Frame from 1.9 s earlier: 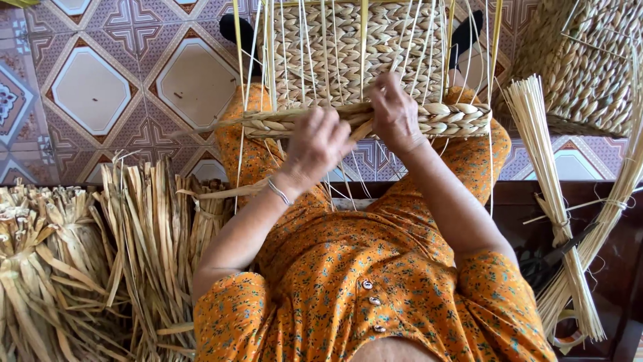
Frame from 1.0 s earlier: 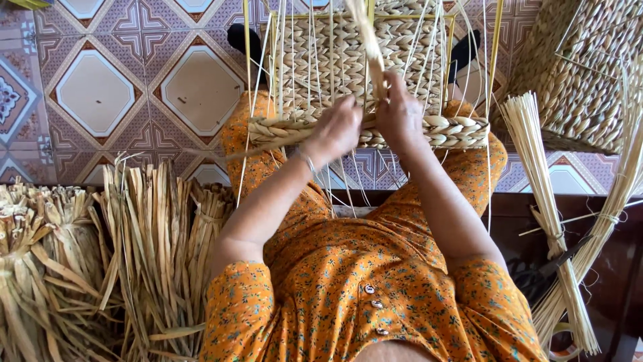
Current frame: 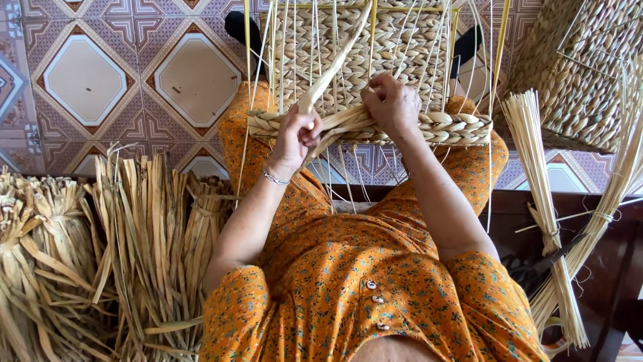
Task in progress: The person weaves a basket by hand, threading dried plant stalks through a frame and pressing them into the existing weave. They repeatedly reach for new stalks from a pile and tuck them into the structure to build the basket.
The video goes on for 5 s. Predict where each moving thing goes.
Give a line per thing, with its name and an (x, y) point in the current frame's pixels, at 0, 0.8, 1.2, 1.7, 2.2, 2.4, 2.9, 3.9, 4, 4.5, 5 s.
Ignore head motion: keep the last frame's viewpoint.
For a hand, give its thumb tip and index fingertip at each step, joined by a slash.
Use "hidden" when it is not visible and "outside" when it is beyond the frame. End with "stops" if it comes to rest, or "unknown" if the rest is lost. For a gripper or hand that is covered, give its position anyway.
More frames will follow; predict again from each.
thick pale dried stalk: (337, 62) (254, 115) (245, 109) (256, 184) (317, 156) (320, 154) (333, 137) (310, 46) (312, 53) (228, 96) (260, 132)
thin greenish dried stalk: (327, 141) (312, 136) (332, 48) (342, 43) (255, 97) (260, 128) (265, 124) (267, 99) (260, 105) (310, 147) (297, 165)
left hand: (311, 117)/(313, 117) (307, 147)/(305, 149) (342, 119)/(342, 115) (345, 94)/(345, 100) (328, 110)/(326, 96) (315, 115)/(322, 110) (311, 149)/(311, 144) (315, 89)/(332, 104) (339, 116)/(344, 121) (314, 109)/(314, 107) (328, 136)/(325, 122)
right hand: (364, 92)/(373, 85) (368, 121)/(356, 101) (367, 106)/(371, 101) (373, 103)/(373, 98) (357, 105)/(361, 106) (361, 94)/(366, 101) (350, 96)/(345, 88) (356, 98)/(362, 93) (352, 98)/(358, 96) (349, 94)/(356, 105) (341, 98)/(339, 92)

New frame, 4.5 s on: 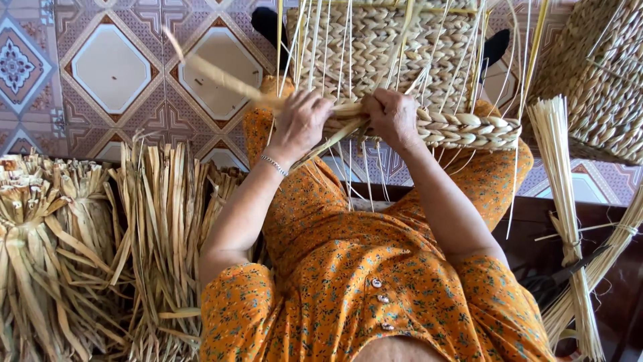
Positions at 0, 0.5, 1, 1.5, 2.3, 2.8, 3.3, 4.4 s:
thick pale dried stalk: (246, 90) (275, 128) (268, 130) (276, 132) (318, 153) (317, 155) (274, 113) (265, 105)
thin greenish dried stalk: (323, 146) (310, 163) (272, 62) (309, 40) (333, 108) (331, 112) hidden (302, 178)
left hand: (330, 108)/(330, 106) (343, 137)/(341, 123) (346, 98)/(347, 78) (348, 97)/(348, 101) (332, 113)/(326, 95) (317, 130)/(323, 111) (312, 94)/(313, 78) (321, 114)/(313, 106)
right hand: (366, 96)/(373, 107) (358, 99)/(356, 93) (360, 113)/(363, 106) (362, 108)/(364, 102) (350, 107)/(354, 107) (354, 93)/(367, 79) (346, 106)/(347, 107) (343, 103)/(351, 110)

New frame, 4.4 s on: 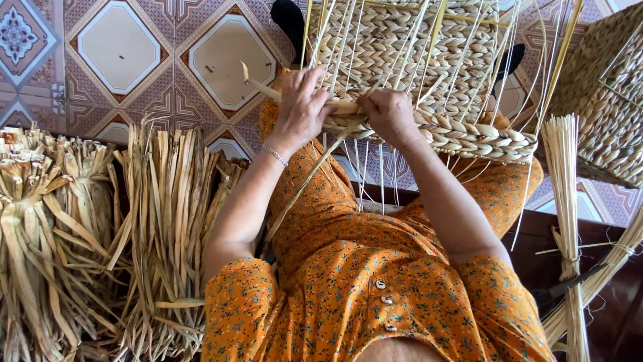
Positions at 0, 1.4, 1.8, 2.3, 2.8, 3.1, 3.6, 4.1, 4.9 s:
thick pale dried stalk: (279, 97) (330, 127) (311, 156) (312, 154) (256, 117) (279, 58) (293, 56) (263, 74) (320, 95)
thin greenish dried stalk: (311, 173) (322, 49) (263, 86) (328, 106) (274, 98) (251, 112) (247, 136) (234, 153) (240, 156)
left hand: (336, 109)/(328, 100) (333, 89)/(329, 93) (323, 102)/(315, 82) (317, 102)/(301, 105) (310, 128)/(318, 124) (319, 93)/(325, 84) (331, 92)/(335, 85) (303, 86)/(328, 62) (332, 99)/(322, 99)
right hand: (359, 100)/(366, 107) (355, 95)/(357, 90) (345, 110)/(347, 107) (354, 97)/(356, 89) (344, 96)/(340, 97) (345, 103)/(346, 100) (343, 112)/(344, 103) (346, 107)/(345, 96) (342, 110)/(343, 106)

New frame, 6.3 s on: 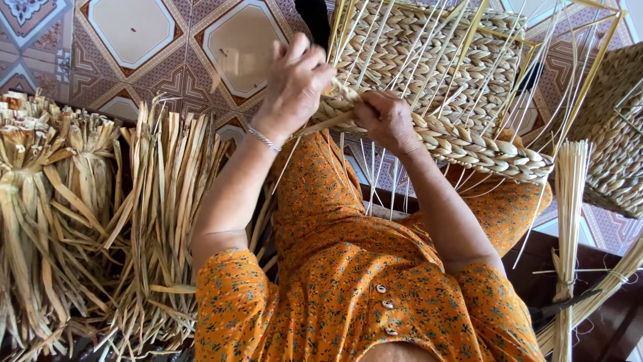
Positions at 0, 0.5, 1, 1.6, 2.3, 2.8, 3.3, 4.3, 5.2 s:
thick pale dried stalk: (334, 88) (364, 42) (311, 51) (275, 116) (350, 54) (290, 47) (302, 127) (350, 34) (318, 55)
thin greenish dried stalk: (320, 126) (342, 117) (314, 164) (314, 154) (324, 131) (332, 115) (319, 96) (330, 98) (323, 101)
left hand: (336, 69)/(332, 72) (363, 83)/(365, 74) (351, 106)/(353, 89) (338, 128)/(334, 91) (361, 75)/(356, 83) (333, 85)/(330, 77) (309, 88)/(299, 83) (322, 71)/(319, 73) (323, 60)/(318, 67)
right hand: (358, 104)/(357, 104) (372, 101)/(373, 94) (360, 103)/(361, 104) (362, 84)/(378, 70) (364, 92)/(363, 92) (346, 97)/(342, 97) (341, 86)/(360, 70) (357, 82)/(357, 79) (340, 88)/(338, 84)

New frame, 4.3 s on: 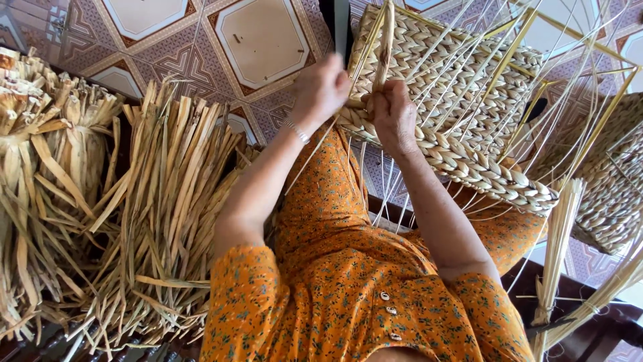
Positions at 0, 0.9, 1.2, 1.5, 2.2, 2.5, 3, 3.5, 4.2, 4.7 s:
woven basket on a yellow wire frame: (447, 101) (444, 103) (441, 99) (442, 100) (442, 99) (441, 100) (443, 102) (438, 100) (394, 111) (409, 100)
thick pale dried stalk: (386, 45) (345, 59) (312, 43) (308, 98) (330, 70) (327, 69) (326, 62) (324, 54) (330, 50) (330, 50)
thin greenish dried stalk: (350, 103) (342, 105) (342, 95) (379, 79) (381, 83) (379, 84) (382, 88) (370, 100) (380, 104) (360, 110)
left hand: (346, 75)/(342, 76) (347, 65)/(339, 70) (334, 49)/(337, 56) (347, 106)/(338, 104) (338, 80)/(337, 80) (335, 81)/(335, 78) (359, 103)/(359, 77) (350, 94)/(352, 97) (205, 133)/(202, 121) (219, 128)/(210, 125)
right hand: (380, 92)/(381, 89) (361, 95)/(359, 90) (351, 96)/(352, 83) (360, 85)/(357, 81) (367, 83)/(361, 81) (363, 85)/(356, 82) (371, 75)/(376, 70) (376, 101)/(374, 92) (382, 101)/(380, 99) (385, 90)/(374, 83)

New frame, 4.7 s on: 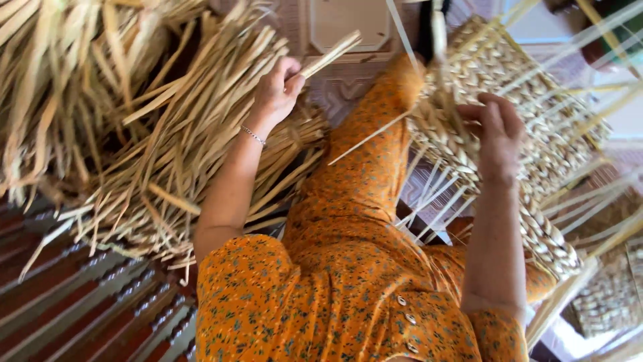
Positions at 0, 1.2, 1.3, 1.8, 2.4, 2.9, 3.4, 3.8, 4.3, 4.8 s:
woven basket on a yellow wire frame: (512, 126) (536, 126) (539, 128) (563, 140) (551, 143) (559, 143) (555, 141) (550, 139) (562, 142) (568, 142)
thick pale dried stalk: (439, 45) (439, 45) (439, 45) (483, 46) (464, 100) (477, 106) (437, 122) (481, 97) (483, 37) (443, 53)
long straight tan dried stalk: (291, 80) (555, 166) (562, 186) (539, 187) (543, 200) (542, 201) (542, 199) (528, 200) (542, 206) (539, 208)
left hand: (299, 75)/(293, 69) (438, 63)/(438, 60) (439, 52)/(445, 50) (473, 88)/(473, 52) (457, 85)/(461, 60) (465, 110)/(469, 68) (456, 102)/(455, 100) (470, 103)/(465, 104) (476, 99)/(486, 92) (480, 112)/(479, 103)
right hand: (491, 106)/(483, 95) outside outside (597, 280)/(594, 281) (478, 110)/(481, 92) (461, 99)/(466, 96) (480, 108)/(488, 113) (488, 117)/(488, 119) (497, 104)/(499, 103) (499, 115)/(517, 114)

